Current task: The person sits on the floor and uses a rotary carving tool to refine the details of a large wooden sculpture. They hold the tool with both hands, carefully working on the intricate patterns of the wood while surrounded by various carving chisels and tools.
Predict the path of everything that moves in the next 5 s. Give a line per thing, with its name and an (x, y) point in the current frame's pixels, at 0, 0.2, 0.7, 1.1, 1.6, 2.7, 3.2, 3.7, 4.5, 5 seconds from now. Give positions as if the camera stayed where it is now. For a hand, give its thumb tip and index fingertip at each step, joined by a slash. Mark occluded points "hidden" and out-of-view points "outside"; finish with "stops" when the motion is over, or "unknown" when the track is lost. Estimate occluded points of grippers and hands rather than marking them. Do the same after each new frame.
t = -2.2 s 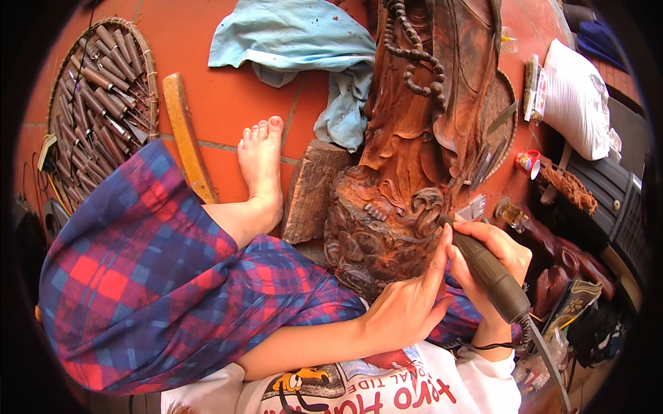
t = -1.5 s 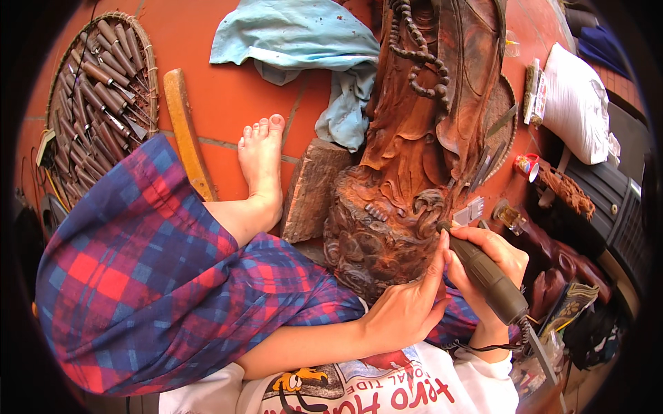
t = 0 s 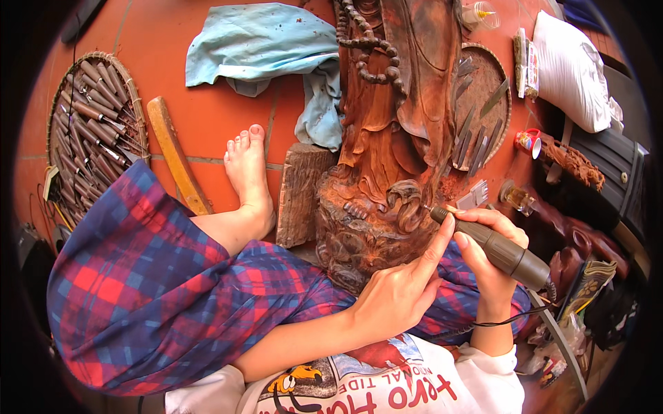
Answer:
olive-green rotary carving tool: (495, 249) (496, 247) (494, 245) (496, 239) (479, 259) (472, 251) (471, 249) (476, 246) (484, 234) (489, 228)
small metal carving bit: (426, 208) (425, 215) (428, 202) (434, 184) hidden hidden hidden hidden (427, 189) (428, 192)
left hand: (434, 283)/(440, 215) (433, 286)/(440, 219) (430, 276)/(443, 211) (432, 266)/(445, 197) (427, 287)/(425, 220) (422, 284)/(426, 221) (419, 281)/(419, 219) (425, 279)/(424, 211) (434, 272)/(435, 201) (435, 272)/(439, 200)
right hand: (454, 236)/(462, 212) (455, 236)/(461, 216) (454, 231)/(461, 207) (457, 223)/(466, 198) (440, 244)/(449, 218) (440, 242)/(445, 221) (442, 241)/(445, 220) (445, 235)/(450, 212) (452, 222)/(457, 200) (460, 218)/(458, 200)

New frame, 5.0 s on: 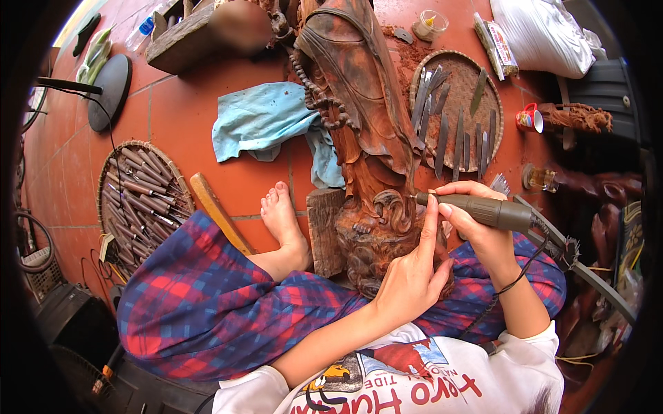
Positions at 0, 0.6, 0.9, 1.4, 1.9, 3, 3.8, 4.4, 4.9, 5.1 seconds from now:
olive-green rotary carving tool: (478, 209) (477, 226) (474, 240) (469, 247) (468, 251) (493, 241) (499, 248) (515, 292) (521, 277) (523, 289)
small metal carving bit: (411, 196) hidden hidden hidden hidden (427, 209) (443, 198) (481, 250) (491, 237) (505, 253)
left hand: (446, 265)/(422, 200) (444, 281)/(422, 217) (442, 277)/(418, 216) (446, 284)/(414, 224) (450, 290)/(414, 228) (452, 280)/(433, 216) (442, 268)/(437, 230) (359, 285)/(359, 269) (315, 307)/(329, 281) (431, 293)/(431, 280)
right hand: (441, 207)/(439, 194) (441, 225)/(439, 211) (433, 229)/(437, 210) (429, 237)/(433, 217) (428, 239)/(432, 219) (452, 234)/(455, 210) (467, 233)/(475, 207) (496, 286)/(507, 258) (506, 268)/(509, 246) (509, 273)/(521, 262)

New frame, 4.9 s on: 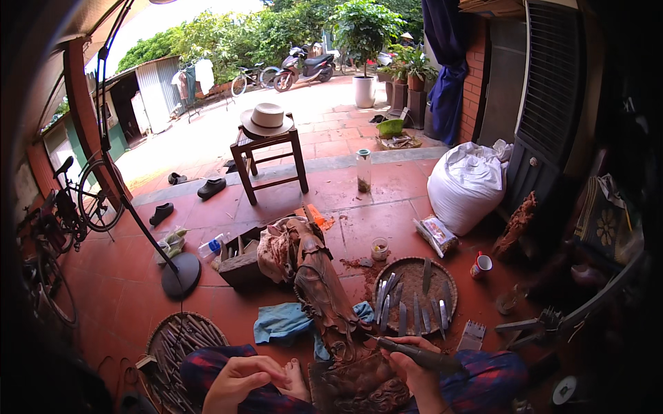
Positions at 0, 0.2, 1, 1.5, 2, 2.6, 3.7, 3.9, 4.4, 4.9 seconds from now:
olive-green rotary carving tool: (422, 356) (428, 362) (424, 359) (395, 360) (390, 366) (385, 364) (384, 357) stops
small metal carving bit: (371, 336) (385, 342) (367, 339) (356, 337) (357, 352) stops
left hand: (286, 370)/(296, 367) (362, 383)/(369, 382) (393, 384)/(397, 388) (373, 375)/(389, 373) (370, 368)/(379, 381) (364, 361)/(369, 375) (364, 357)/(374, 370) stops
right hand: (395, 351)/(396, 341) (401, 354)/(407, 345) (401, 347)/(407, 335) (368, 354)/(373, 336) (365, 362)/(369, 354) stops

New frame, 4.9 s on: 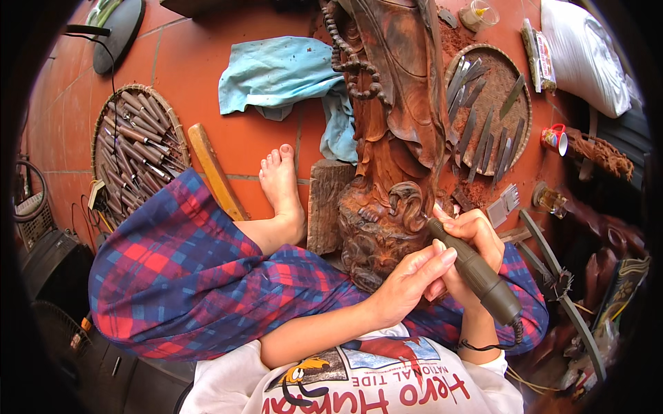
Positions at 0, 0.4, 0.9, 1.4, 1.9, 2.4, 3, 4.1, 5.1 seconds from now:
olive-green rotary carving tool: (474, 270) (476, 263) (470, 271) (467, 287) (429, 296) (452, 281) (468, 274) (468, 325) (364, 306)
small metal carving bit: (425, 215) (430, 204) (425, 212) (434, 219) hidden hidden hidden (461, 253) (361, 264)
left hand: (445, 250)/(448, 273) (448, 244)/(451, 267) (440, 247)/(445, 272) (442, 259)/(438, 282) (405, 246)/(401, 288) (426, 246)/(429, 278) (430, 241)/(440, 274) (464, 289)/(471, 302) (364, 281)/(374, 269)
right hand: (434, 241)/(451, 233) (438, 234)/(455, 226) (432, 239)/(449, 230) (434, 254)/(452, 241) (416, 264)/(427, 241) (420, 256)/(439, 231) (431, 246)/(444, 234) (446, 290)/(476, 288) (456, 321)/(454, 324)

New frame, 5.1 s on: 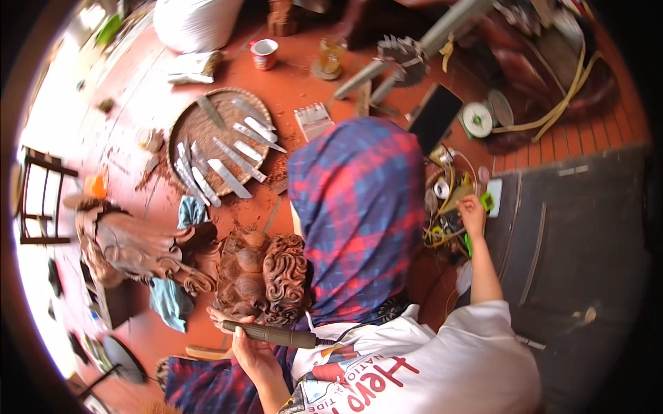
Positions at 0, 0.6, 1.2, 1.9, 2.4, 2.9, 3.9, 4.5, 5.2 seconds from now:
olive-green rotary carving tool: (271, 334) (277, 333) (281, 317) (241, 296) (250, 278) (246, 277) (248, 277) (248, 280) (253, 295)
small metal carving bit: (217, 323) hidden hidden hidden (222, 261) (221, 260) hidden hidden hidden
left hand: (231, 328)/(243, 314) (237, 331)/(250, 319) (259, 309)/(270, 296) (227, 296)/(231, 296) (247, 286)/(249, 284) (241, 283)/(237, 281) (236, 282)/(237, 283) (233, 280)/(239, 291) (237, 289)/(249, 303)
right hand: (464, 205)/(468, 207) (461, 233)/(472, 226) (483, 182)/(493, 185) (258, 318)/(259, 300) (265, 304)/(264, 290) (263, 301)/(262, 286) (262, 298)/(262, 284) (263, 299)/(266, 287) (271, 312)/(268, 299)

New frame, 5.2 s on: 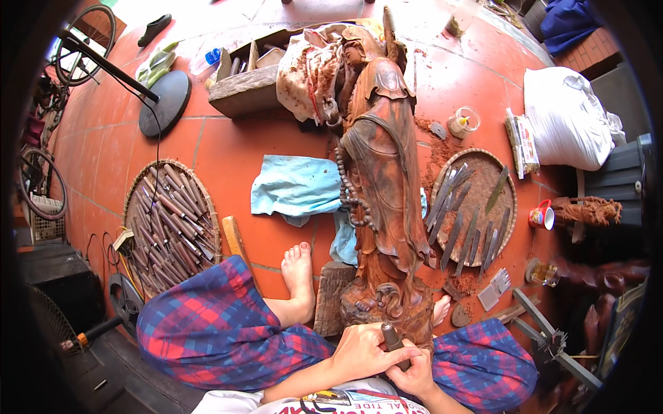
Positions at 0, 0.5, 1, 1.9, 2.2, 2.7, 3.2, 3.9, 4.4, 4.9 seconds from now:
olive-green rotary carving tool: (396, 347) (366, 371) (387, 371) (396, 380) (385, 368) (382, 363) (384, 367) (403, 383) (404, 382) (416, 386)
small metal carving bit: hidden hidden hidden hidden hidden (556, 344) (579, 372) (430, 386) (421, 377) (428, 349)
left hand: (415, 349)/(387, 347) (395, 380)/(374, 370) (405, 360)/(394, 368) (415, 375)/(409, 379) (403, 364)/(400, 364) (402, 354)/(386, 361) (407, 359)/(391, 367) (413, 393)/(415, 388) (414, 385)/(406, 388) (413, 391)/(446, 361)
right hand: (381, 361)/(390, 352) (355, 402)/(359, 395) (445, 392)/(445, 367) (569, 334)/(570, 335) (555, 334)/(560, 335) (553, 342)/(556, 345) (581, 381)/(583, 375) (445, 375)/(451, 367) (415, 387)/(423, 367) (424, 395)/(402, 401)

